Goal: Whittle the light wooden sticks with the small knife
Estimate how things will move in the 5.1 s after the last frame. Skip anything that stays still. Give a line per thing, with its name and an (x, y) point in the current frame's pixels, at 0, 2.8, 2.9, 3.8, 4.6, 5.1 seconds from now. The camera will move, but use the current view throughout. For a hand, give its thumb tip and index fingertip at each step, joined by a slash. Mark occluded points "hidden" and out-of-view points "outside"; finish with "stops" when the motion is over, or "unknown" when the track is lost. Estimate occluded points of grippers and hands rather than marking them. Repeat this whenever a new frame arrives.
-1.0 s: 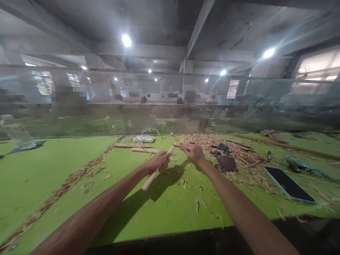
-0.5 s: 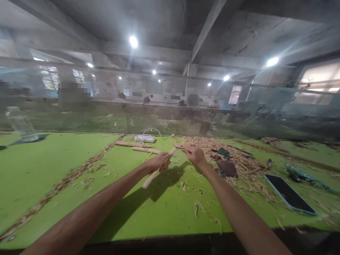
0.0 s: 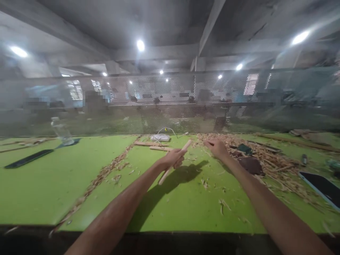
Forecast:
light wooden stick: (175, 162) (178, 169) (178, 168) (179, 166) (190, 154) (187, 149)
small knife: (210, 143) (198, 147) (198, 148) (202, 144) (212, 141) (195, 149)
left hand: (190, 150)/(182, 156) (194, 156)/(186, 160) (195, 156)/(187, 161) (193, 156)/(187, 161) (191, 156)/(187, 163) (188, 151)/(187, 157)
right hand: (207, 141)/(204, 142) (198, 148)/(195, 149) (199, 148)/(196, 148) (199, 143)/(195, 147) (208, 136)/(206, 141) (192, 151)/(189, 151)

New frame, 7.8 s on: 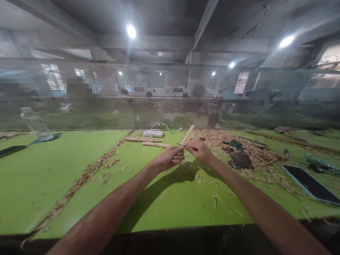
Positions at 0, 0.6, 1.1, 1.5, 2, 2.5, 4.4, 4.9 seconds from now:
light wooden stick: (182, 145) (188, 146) (187, 146) (182, 145) (193, 146) (169, 149) stops
small knife: hidden (195, 141) (219, 133) (187, 147) (215, 137) hidden hidden hidden
left hand: (183, 147)/(183, 150) (183, 150)/(182, 151) (186, 151)/(182, 153) (185, 148)/(183, 151) (190, 153)/(185, 157) (171, 148)/(167, 153) (158, 147)/(161, 147) (152, 146)/(156, 144)

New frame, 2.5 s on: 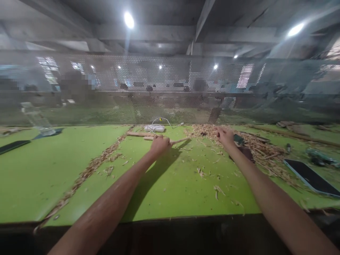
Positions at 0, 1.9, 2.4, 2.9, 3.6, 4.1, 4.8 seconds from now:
light wooden stick: (151, 138) (151, 138) (152, 134) (149, 133) (160, 135) (162, 139) (156, 135)
small knife: hidden hidden hidden hidden (186, 136) (197, 133) (196, 134)
left hand: (173, 142)/(169, 147) (160, 142)/(163, 142) (154, 141)/(158, 139) (155, 140)/(158, 137) (175, 143)/(172, 141) (178, 144)/(175, 143) (167, 136)/(171, 142)

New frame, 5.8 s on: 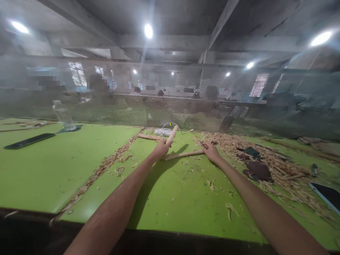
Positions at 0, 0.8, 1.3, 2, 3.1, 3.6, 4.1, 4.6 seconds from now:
light wooden stick: (169, 140) (159, 134) (158, 140) (159, 137) (146, 136) (151, 135) (151, 137) (149, 138)
left hand: (173, 142)/(170, 147) (167, 135)/(164, 132) (165, 134)/(161, 138) (164, 138)/(163, 142) (152, 131)/(151, 137) (157, 135)/(155, 140) (157, 133)/(155, 140) (154, 129)/(154, 137)

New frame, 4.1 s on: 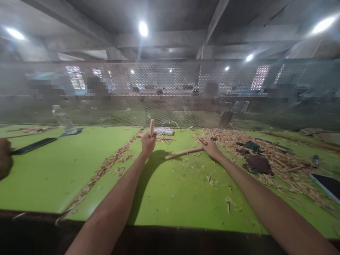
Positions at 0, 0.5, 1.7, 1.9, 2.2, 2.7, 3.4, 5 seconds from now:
light wooden stick: (184, 152) (184, 152) (184, 152) (184, 152) (184, 152) (186, 149) (184, 141) (174, 154)
light wooden stick: (150, 136) (147, 137) (163, 149) (166, 149) hidden hidden hidden (158, 154)
small knife: (202, 142) (202, 142) (201, 141) (201, 141) (201, 141) (203, 142) (204, 131) (193, 139)
left hand: (155, 132)/(154, 139) (153, 128)/(153, 136) (168, 146)/(166, 146) (170, 146)/(169, 148) (178, 157)/(174, 155) (175, 147)/(174, 152) (180, 147)/(179, 152) (184, 144)/(184, 150)
right hand: (202, 145)/(199, 141) (202, 145)/(199, 141) (200, 144)/(202, 147) (200, 144)/(202, 147) (201, 145)/(203, 148) (201, 143)/(202, 147) (199, 131)/(200, 134) (196, 141)/(192, 137)

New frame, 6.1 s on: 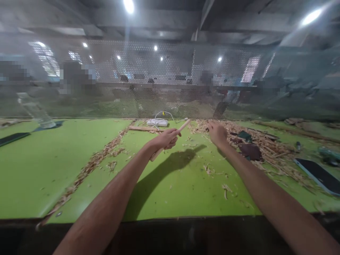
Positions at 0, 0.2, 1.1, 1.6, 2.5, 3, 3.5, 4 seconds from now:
light wooden stick: (171, 140) (172, 141) (174, 144) (176, 141) (173, 143) (173, 143) (172, 142) (176, 134)
small knife: (204, 123) (207, 122) (192, 127) (192, 128) (193, 129) (197, 126) (209, 125) (192, 130)
left hand: (180, 131)/(181, 137) (181, 134)/(181, 139) (185, 134)/(182, 140) (186, 133)/(185, 140) (182, 134)/(180, 139) (185, 135)/(182, 142) (178, 132)/(180, 138) (172, 127)/(173, 129)

